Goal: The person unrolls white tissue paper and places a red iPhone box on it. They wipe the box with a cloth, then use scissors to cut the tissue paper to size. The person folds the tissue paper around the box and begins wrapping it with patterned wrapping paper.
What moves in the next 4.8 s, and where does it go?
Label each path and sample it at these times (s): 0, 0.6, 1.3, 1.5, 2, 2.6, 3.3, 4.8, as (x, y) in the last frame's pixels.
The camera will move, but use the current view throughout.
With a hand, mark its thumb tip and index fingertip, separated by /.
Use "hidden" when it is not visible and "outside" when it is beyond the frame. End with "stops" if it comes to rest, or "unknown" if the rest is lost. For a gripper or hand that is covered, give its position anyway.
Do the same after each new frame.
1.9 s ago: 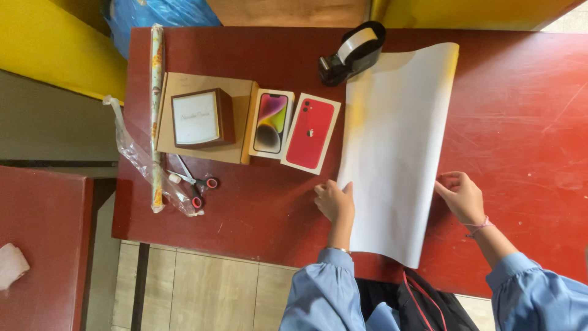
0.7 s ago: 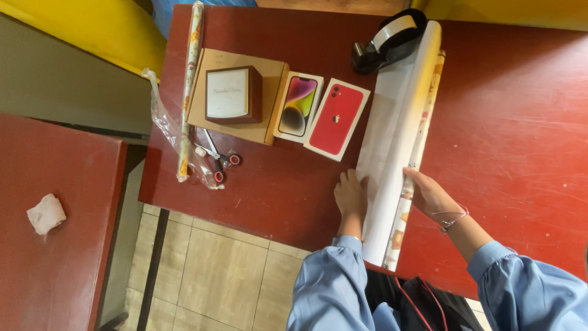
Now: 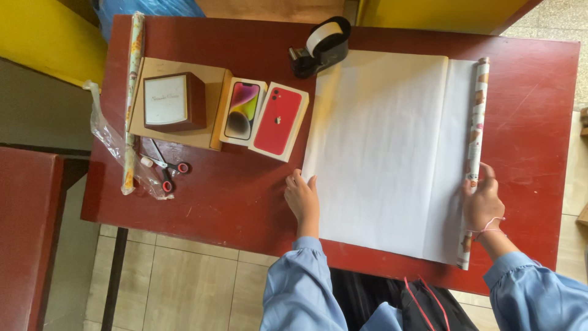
patterned wrapping paper sheet with white back: (393, 158) (406, 164) (438, 165) (435, 161) (441, 161) (441, 165) (440, 164) (354, 130)
left hand: (314, 176)/(299, 170) (319, 185)/(328, 164) (319, 205)/(317, 180) (319, 206)/(317, 182) (312, 208)/(299, 200) (301, 212)/(294, 218) (305, 213)/(294, 204) (187, 182)/(177, 177)
right hand: (465, 185)/(480, 170) (483, 197)/(490, 195) (557, 194)/(566, 174) (543, 194)/(542, 179) (543, 189)/(577, 178) (535, 176)/(585, 164) (537, 170)/(562, 163) (381, 160)/(386, 155)

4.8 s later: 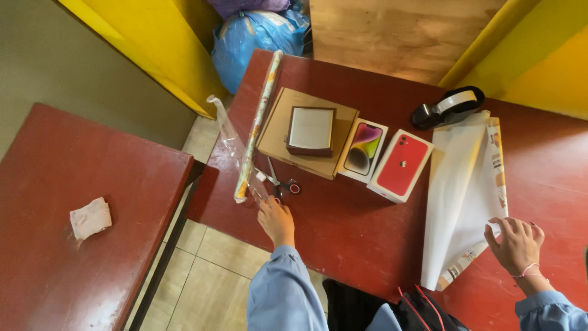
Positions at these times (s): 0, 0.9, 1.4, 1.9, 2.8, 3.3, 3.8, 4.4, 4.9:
red iPhone box: (401, 165) (401, 165) (401, 165) (401, 165) (401, 165) (401, 165) (401, 165) (426, 172) (403, 215)
small pinkish-grey cloth: (90, 218) (90, 218) (90, 218) (90, 218) (90, 218) (105, 199) (226, 137) (332, 140) (383, 174)
left hand: (282, 205)/(274, 198) (342, 162)/(299, 143) (319, 208)/(293, 190) (294, 211)/(267, 197) (135, 205)/(106, 205) (135, 190)/(131, 192) (252, 140)/(231, 134) (343, 150)/(333, 135) (397, 184)/(401, 169)
right hand: (487, 226)/(492, 223) (396, 205)/(415, 169) (413, 203)/(430, 170) (378, 197)/(387, 161) (259, 153)/(261, 119) (272, 155)/(277, 128) (354, 177)/(373, 153) (401, 192)/(450, 188) (414, 251)/(421, 200)

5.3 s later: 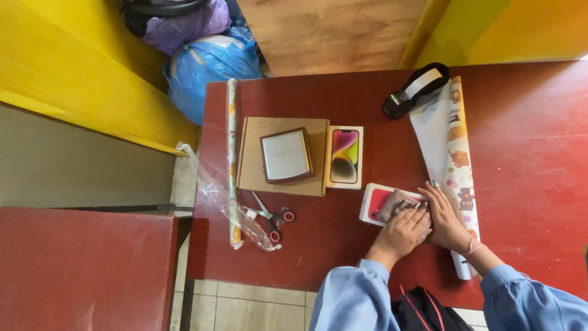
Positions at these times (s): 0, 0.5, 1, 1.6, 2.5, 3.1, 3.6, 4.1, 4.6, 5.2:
red iPhone box: (393, 207) (392, 207) (405, 213) (405, 210) (405, 211) (404, 210) (404, 212) (403, 211) (414, 222) (401, 226)
small pinkish-grey cloth: (401, 206) (378, 196) (383, 181) (369, 175) (414, 211) (416, 219) (406, 217) (376, 183) (391, 189) (406, 211)
left hand: (424, 226)/(426, 210) (401, 216)/(406, 198) (391, 203)/(399, 187) (380, 193)/(389, 177) (415, 239)/(428, 228) (414, 248)/(428, 241) (407, 244)/(421, 237) (388, 207)/(398, 190) (407, 213)/(411, 197) (418, 233)/(426, 221)
right hand: (420, 231)/(422, 189) (412, 237)/(419, 191) (414, 246)/(434, 205) (416, 244)/(443, 210) (416, 247)/(445, 213) (414, 247)/(447, 213) (415, 247)/(445, 215) (413, 246)/(442, 213) (414, 250)/(447, 229) (415, 251)/(437, 227)

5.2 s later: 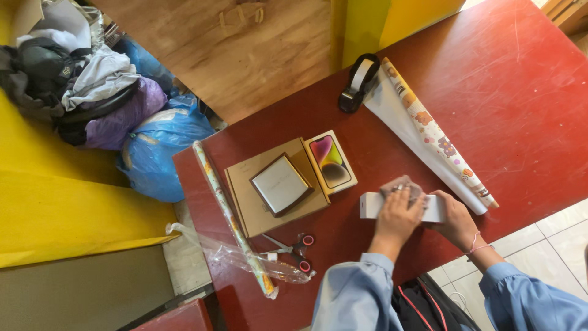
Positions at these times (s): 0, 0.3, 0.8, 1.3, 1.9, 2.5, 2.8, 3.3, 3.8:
red iPhone box: (402, 207) (405, 207) (390, 200) (393, 189) (429, 196) (419, 196) (429, 182) (421, 192) (393, 183)
small pinkish-grey cloth: (401, 191) (367, 191) (346, 195) (356, 176) (408, 186) (425, 180) (394, 174) (337, 214) (337, 214)
left hand: (420, 206)/(422, 192) (382, 202)/(383, 190) (367, 210)/(365, 192) (362, 181)/(361, 169) (419, 204)/(418, 182) (436, 196)/(440, 177) (410, 190)/(409, 169) (378, 194)/(369, 177) (378, 185)/(375, 196)
right hand: (425, 224)/(433, 193) (418, 222)/(431, 195) (401, 228)/(405, 183) (406, 213)/(410, 179) (425, 216)/(435, 172) (435, 209)/(454, 174) (440, 200)/(459, 166) (442, 191)/(440, 157) (427, 159)/(425, 152)

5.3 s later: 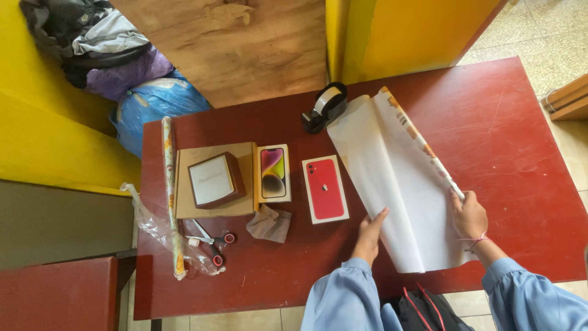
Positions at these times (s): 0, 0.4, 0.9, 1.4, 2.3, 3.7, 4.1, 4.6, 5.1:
patterned wrapping paper sheet with white back: (402, 182) (415, 187) (469, 177) (496, 175) (484, 170) (459, 165) (471, 172) (457, 170) (446, 167)
red iPhone box: (325, 188) (325, 188) (325, 188) (325, 188) (325, 188) (325, 188) (345, 173) (510, 143) (518, 137)
left hand: (386, 210)/(383, 209) (375, 218)/(365, 213) (369, 214)/(352, 214) (368, 219)/(351, 213) (478, 228)/(475, 202) (362, 204)/(317, 193) (373, 193)/(327, 188) (538, 173)/(479, 150) (549, 168)/(504, 147)
right hand: (451, 192)/(460, 199) (502, 187)/(507, 196) (566, 168)/(574, 181) outside (572, 168)/(584, 149) (492, 186)/(496, 156) (502, 191)/(521, 161) (526, 193)/(546, 162) (542, 176)/(546, 159)

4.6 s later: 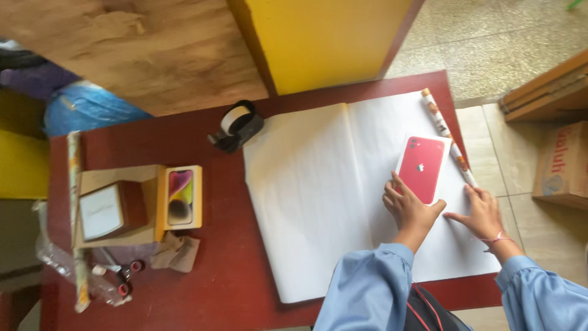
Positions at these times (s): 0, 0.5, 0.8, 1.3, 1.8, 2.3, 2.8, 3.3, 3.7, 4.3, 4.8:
red iPhone box: (421, 168) (437, 159) (446, 147) stops
scissors with black and red handles: (119, 269) (119, 269) (119, 269) (119, 269) (119, 269) (119, 269) (115, 262) (136, 260) (101, 274) (131, 271) (295, 270)
clear plastic sleeve: (62, 262) (62, 262) (62, 262) (62, 262) (62, 262) (62, 262) (62, 262) (73, 244) (57, 258) stops
left hand: (442, 203)/(390, 174) (459, 196)/(420, 170) (382, 200)/(370, 182) (283, 218)/(261, 204) (191, 253)/(168, 247) (155, 263)/(146, 263) (170, 248)/(151, 253) (176, 247)/(157, 254) (149, 250)/(147, 253) (178, 234)/(194, 228) (316, 236)/(324, 238)
right hand: (444, 216)/(468, 184) (463, 198)/(469, 180) (485, 193)/(489, 179) (392, 191)/(396, 168) (312, 198)/(314, 168) (292, 213)/(297, 185) (293, 213)/(299, 188) (300, 216)/(304, 193) (298, 216)/(303, 193) (270, 230)/(271, 212) (324, 262)/(330, 233)

